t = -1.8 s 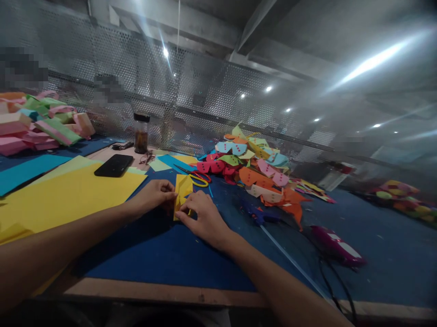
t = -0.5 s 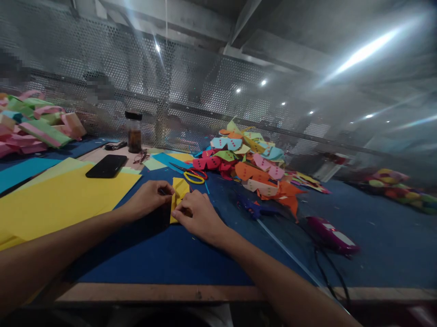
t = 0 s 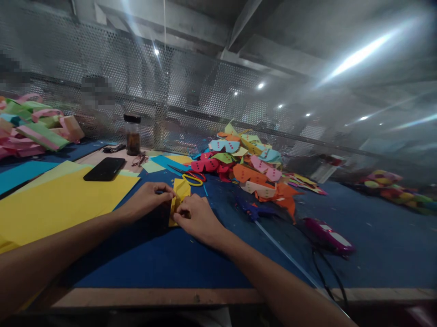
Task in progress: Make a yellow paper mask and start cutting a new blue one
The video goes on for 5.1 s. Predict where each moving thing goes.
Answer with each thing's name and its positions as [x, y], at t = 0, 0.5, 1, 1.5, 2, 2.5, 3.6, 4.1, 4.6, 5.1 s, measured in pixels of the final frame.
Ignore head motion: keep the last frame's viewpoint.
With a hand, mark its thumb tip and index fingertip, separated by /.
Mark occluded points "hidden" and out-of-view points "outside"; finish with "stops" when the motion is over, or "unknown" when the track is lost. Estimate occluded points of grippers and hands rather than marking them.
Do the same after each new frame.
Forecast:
yellow paper mask: [179, 197] [180, 196] [174, 180] [177, 177] [178, 177] [179, 177] [179, 178] [178, 178] [176, 177] [172, 177]
left hand: [177, 195]/[175, 199] [176, 200]/[176, 198] [171, 180]/[167, 178] [173, 180]/[169, 177] [174, 180]/[169, 177] [175, 181]/[169, 177] [174, 182]/[167, 176] [177, 187]/[170, 177] [181, 192]/[173, 188] [179, 189]/[173, 189]
right hand: [175, 215]/[182, 222] [173, 215]/[180, 222] [182, 191]/[190, 191] [168, 200]/[168, 204] [169, 200]/[172, 210] [173, 200]/[176, 211] [171, 199]/[177, 213] [174, 198]/[181, 213] [174, 199]/[183, 215] [173, 198]/[178, 212]

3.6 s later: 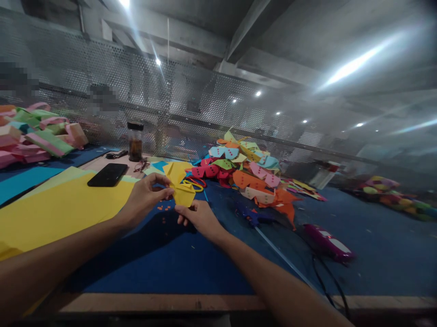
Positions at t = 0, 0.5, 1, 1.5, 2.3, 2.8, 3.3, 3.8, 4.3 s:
yellow paper mask: [180, 184] [180, 184] [178, 184] [173, 183] [176, 182] [173, 179] [173, 187] [173, 190] [175, 194]
left hand: [176, 189]/[169, 182] [179, 193]/[172, 183] [182, 198]/[174, 193] [181, 195]/[174, 195] [178, 189]/[172, 197] [176, 186]/[177, 186] [159, 185]/[161, 179] [167, 177]/[163, 178] [168, 183]/[167, 182]
right hand: [172, 205]/[178, 218] [175, 204]/[182, 219] [175, 205]/[184, 221] [174, 204]/[179, 218] [176, 204]/[180, 218] [184, 200]/[178, 206] [190, 191]/[190, 196] [195, 190]/[193, 189] [196, 191]/[192, 188]

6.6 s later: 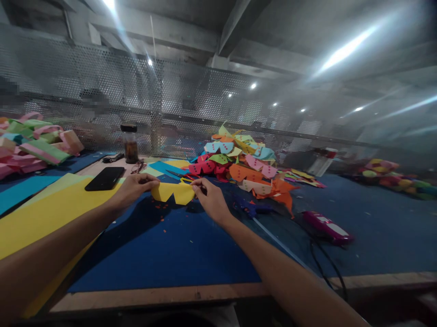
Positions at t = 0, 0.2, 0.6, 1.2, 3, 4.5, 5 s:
yellow paper mask: [173, 192] [173, 192] [173, 193] [171, 192] [166, 184] [156, 184] [156, 184]
blue hot glue gun: [251, 207] [251, 207] [251, 207] [251, 207] [259, 200] [193, 190] [192, 191]
left hand: [162, 182]/[160, 183] [162, 182]/[160, 182] [162, 183]/[159, 180] [164, 183]/[161, 187] [160, 180]/[154, 181] [148, 176]/[146, 179] [150, 176]/[147, 180]
right hand: [194, 187]/[190, 187] [194, 187]/[190, 186] [194, 188]/[189, 185] [193, 186]/[190, 188] [257, 208]/[250, 199] [184, 204]/[190, 204] [184, 204]/[192, 206]

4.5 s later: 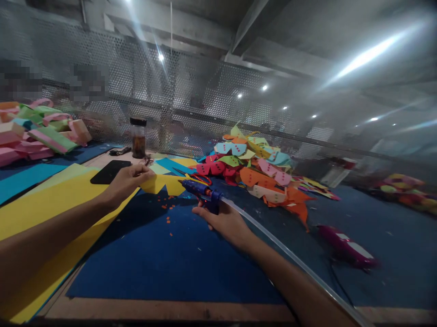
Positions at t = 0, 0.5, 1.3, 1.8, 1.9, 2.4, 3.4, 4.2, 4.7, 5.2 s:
yellow paper mask: [164, 183] [165, 184] [166, 185] [167, 185] [167, 185] [167, 185] [152, 167] stops
blue hot glue gun: [204, 193] [204, 195] [202, 196] [202, 196] [202, 196] [203, 197] [214, 188] [205, 188] [197, 193] [196, 195]
left hand: [156, 174]/[153, 177] [158, 175]/[154, 178] [160, 176]/[156, 179] [160, 176]/[156, 179] [160, 176]/[156, 179] [160, 176]/[156, 179] [145, 163]/[140, 166] stops
right hand: [193, 208]/[199, 208] [193, 208]/[202, 210] [194, 210]/[204, 211] [194, 210]/[206, 210] [194, 211]/[206, 211] [194, 210]/[206, 212] [204, 200]/[212, 205] [196, 203]/[204, 206] [190, 210]/[200, 210] [191, 212]/[199, 213]

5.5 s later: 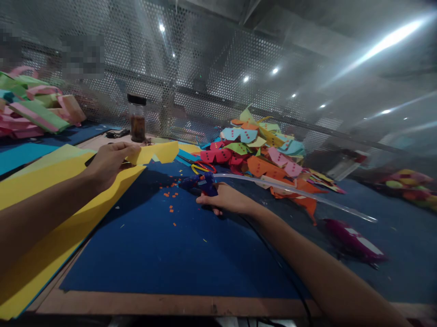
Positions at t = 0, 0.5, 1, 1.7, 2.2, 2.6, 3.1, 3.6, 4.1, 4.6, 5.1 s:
yellow paper mask: [152, 153] [153, 153] [162, 164] [167, 171] stops
blue hot glue gun: [202, 183] [206, 183] [216, 178] [210, 182] [209, 182] [209, 183] stops
left hand: [144, 148]/[139, 151] [145, 148]/[141, 151] [155, 155]/[151, 158] [158, 159]/[154, 165] [160, 161]/[155, 165] [162, 162]/[157, 166] [161, 162]/[156, 166] stops
right hand: [195, 201]/[204, 202] [196, 202]/[205, 202] [202, 199]/[209, 196] [201, 197]/[208, 196] [202, 197]/[208, 194] [202, 196]/[208, 193] [201, 197]/[209, 195] [201, 197]/[211, 198] stops

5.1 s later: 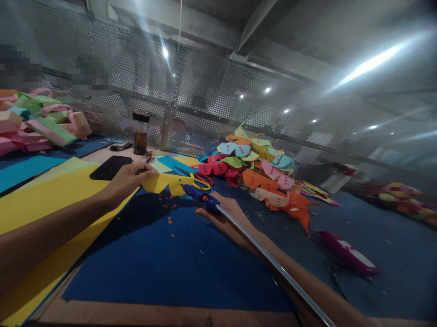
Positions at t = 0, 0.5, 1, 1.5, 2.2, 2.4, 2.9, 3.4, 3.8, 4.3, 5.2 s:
right hand: [197, 210]/[209, 209] [198, 210]/[210, 210] [199, 209]/[208, 208] [202, 208]/[210, 209] [205, 211]/[209, 209] [207, 211]/[210, 209] [202, 207]/[209, 207] [200, 209]/[208, 207] [201, 208]/[210, 209] [203, 209]/[210, 208] [200, 206]/[211, 211]

